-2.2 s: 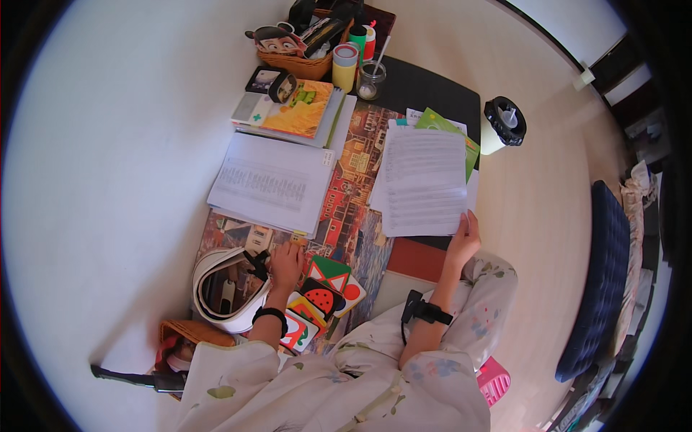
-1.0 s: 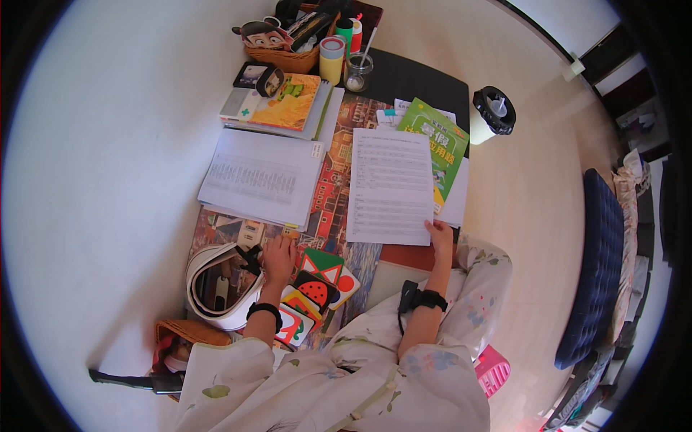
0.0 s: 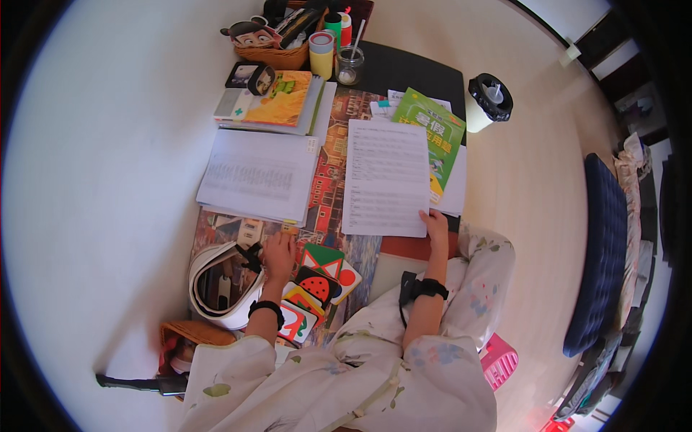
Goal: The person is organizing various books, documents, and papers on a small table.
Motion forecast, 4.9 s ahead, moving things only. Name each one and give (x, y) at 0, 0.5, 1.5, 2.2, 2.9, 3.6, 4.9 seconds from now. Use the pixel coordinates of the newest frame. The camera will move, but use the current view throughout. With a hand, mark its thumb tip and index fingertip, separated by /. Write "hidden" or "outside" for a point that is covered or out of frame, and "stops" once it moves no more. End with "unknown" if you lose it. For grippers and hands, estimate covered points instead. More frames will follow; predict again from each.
white printed sheet: (387, 177) (378, 174) (375, 176) (381, 160) (266, 180) (262, 178) (262, 168)
left hand: (292, 236)/(289, 236) (335, 234)/(333, 225) (321, 219)/(324, 214) (286, 234)/(268, 220) (294, 238)/(276, 228) (293, 238)/(274, 224) (290, 234)/(274, 219)
right hand: (419, 208)/(421, 209) (409, 203)/(415, 210) (405, 213)/(404, 219) (433, 182)/(430, 173) (305, 148)/(307, 147) (305, 144)/(312, 130) (264, 210)/(256, 190)

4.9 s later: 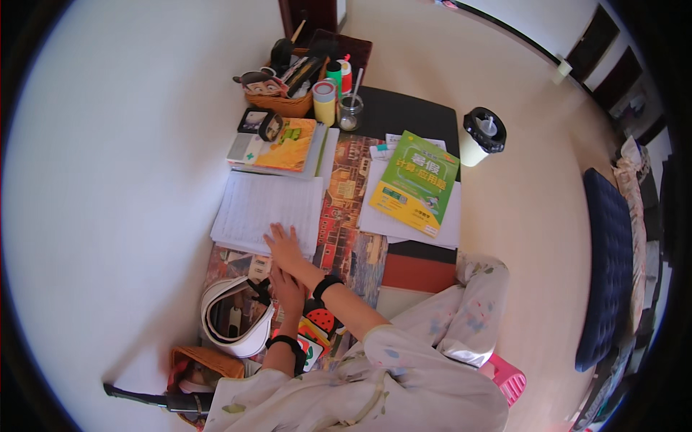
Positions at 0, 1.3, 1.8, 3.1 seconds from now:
left hand: (296, 271)/(281, 258) (298, 273)/(293, 273) stops
right hand: (272, 249)/(265, 231) (415, 220)/(404, 218) (413, 219)/(403, 218) (515, 396)/(505, 416)

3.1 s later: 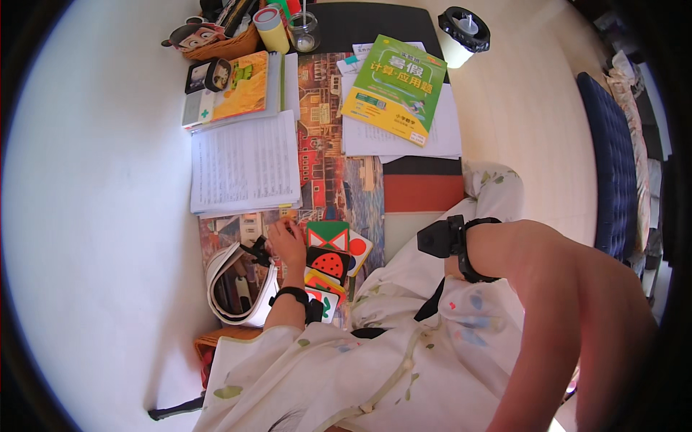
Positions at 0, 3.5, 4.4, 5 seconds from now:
right hand: (567, 412)/(552, 426) (595, 87)/(594, 48) (433, 118)/(426, 124) (421, 120)/(416, 120)

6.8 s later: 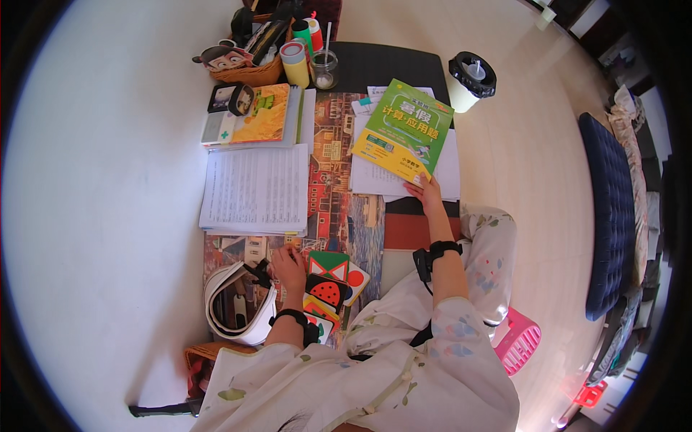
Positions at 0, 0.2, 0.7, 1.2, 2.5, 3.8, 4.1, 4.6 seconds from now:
green and yellow workbook: (403, 132) (405, 132) (410, 128) (398, 148) (396, 135) (256, 196) stops
right hand: (422, 168)/(417, 168) (422, 168)/(418, 168) (436, 159)/(431, 159) (442, 177)/(438, 180) (425, 175)/(424, 164) (300, 180)/(297, 179) (299, 177)/(298, 178) (299, 173)/(300, 177)

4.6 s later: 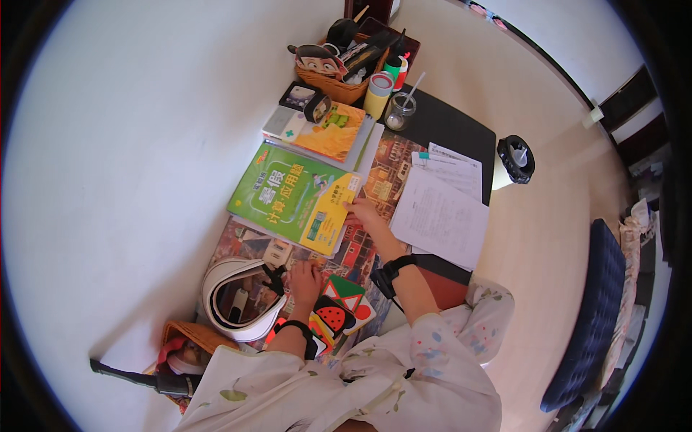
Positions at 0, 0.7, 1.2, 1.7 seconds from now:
right hand: (342, 198)/(341, 201) (300, 244)/(294, 218) (305, 240)/(292, 222) unknown

